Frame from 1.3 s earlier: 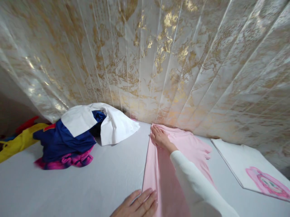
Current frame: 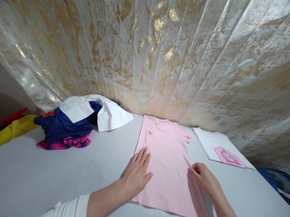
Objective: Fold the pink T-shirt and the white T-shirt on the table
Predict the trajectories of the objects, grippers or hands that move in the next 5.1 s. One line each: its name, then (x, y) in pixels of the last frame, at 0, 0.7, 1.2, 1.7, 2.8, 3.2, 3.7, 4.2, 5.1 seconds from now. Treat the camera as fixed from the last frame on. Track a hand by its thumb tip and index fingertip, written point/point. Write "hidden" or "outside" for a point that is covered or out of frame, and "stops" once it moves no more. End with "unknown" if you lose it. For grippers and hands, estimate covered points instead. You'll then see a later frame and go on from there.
pink T-shirt: (164, 158) (159, 154) (157, 152) (154, 153) (153, 152) (154, 153) (145, 149) stops
left hand: (151, 173)/(150, 155) (148, 177)/(151, 159) (162, 176)/(159, 177) (172, 186)/(171, 183) (172, 184)/(170, 182) (154, 157)/(154, 146) (145, 145)/(144, 134) (145, 151)/(151, 145) (157, 179)/(161, 177)
right hand: (191, 167)/(193, 173) (165, 165)/(160, 154) (185, 135)/(185, 138) (159, 125)/(157, 124) (166, 123)/(163, 121) (167, 149)/(164, 138) (150, 140)/(150, 130) (164, 174)/(160, 166) (172, 183)/(170, 185)

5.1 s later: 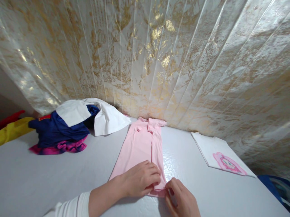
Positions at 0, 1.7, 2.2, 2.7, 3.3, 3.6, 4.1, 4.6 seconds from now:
pink T-shirt: (142, 154) (142, 159) (146, 161) stops
left hand: (153, 188)/(157, 186) (158, 207)/(168, 202) (158, 201)/(170, 196) (159, 196)/(167, 191) (161, 193)/(166, 188) unknown
right hand: (169, 192)/(167, 194) (164, 130)/(166, 130) (165, 123)/(166, 122) (164, 127)/(162, 123) (155, 127)/(153, 127) (163, 125)/(159, 121) (159, 132)/(158, 127) (161, 137)/(156, 131)

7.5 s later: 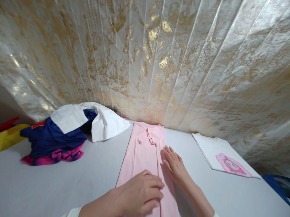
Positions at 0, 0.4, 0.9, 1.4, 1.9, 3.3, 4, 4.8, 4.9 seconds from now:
pink T-shirt: (147, 165) (147, 165) (147, 165) (145, 161) (146, 160) stops
left hand: (159, 205)/(162, 202) (160, 177)/(162, 171) (147, 154)/(143, 139) (139, 128)/(139, 131) (139, 130)/(141, 130) (141, 147)/(143, 145) (149, 139)/(146, 131) (149, 134)/(151, 132) (147, 135)/(148, 133)
right hand: (164, 160)/(162, 151) (166, 139)/(162, 132) (148, 148)/(149, 138) (149, 152)/(151, 142) (149, 135)/(147, 133) (153, 143)/(152, 142) (160, 130)/(156, 125) (162, 131)/(162, 132) (162, 131)/(161, 132)

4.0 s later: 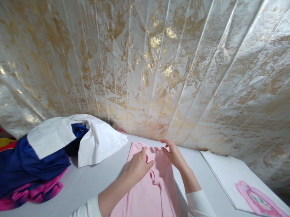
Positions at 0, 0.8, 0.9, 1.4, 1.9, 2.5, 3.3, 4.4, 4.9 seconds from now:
pink T-shirt: (148, 186) (148, 186) (147, 186) (147, 186) (146, 189) (145, 187) (148, 192) (150, 208) (147, 202)
left hand: (151, 161)/(147, 150) (150, 154)/(153, 151) (148, 155)/(150, 152) (147, 161)/(153, 161) (150, 164)/(151, 167) (153, 166)/(160, 164) outside/(170, 191) outside outside/(168, 210)
right hand: (164, 149)/(158, 143) (166, 148)/(166, 150) (165, 149)/(165, 150) (167, 148)/(164, 145) (158, 181)/(154, 183) (170, 169)/(164, 160) (161, 159)/(159, 149) unknown

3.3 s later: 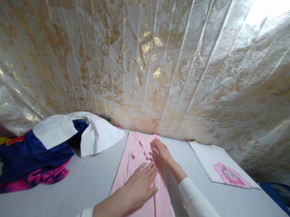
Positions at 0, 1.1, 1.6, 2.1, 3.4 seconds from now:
pink T-shirt: (142, 174) (143, 183) (141, 179) (137, 187) (139, 178)
left hand: (160, 190)/(160, 172) (156, 209)/(162, 190) (152, 206)/(157, 184) outside/(158, 200) (132, 158)/(131, 148)

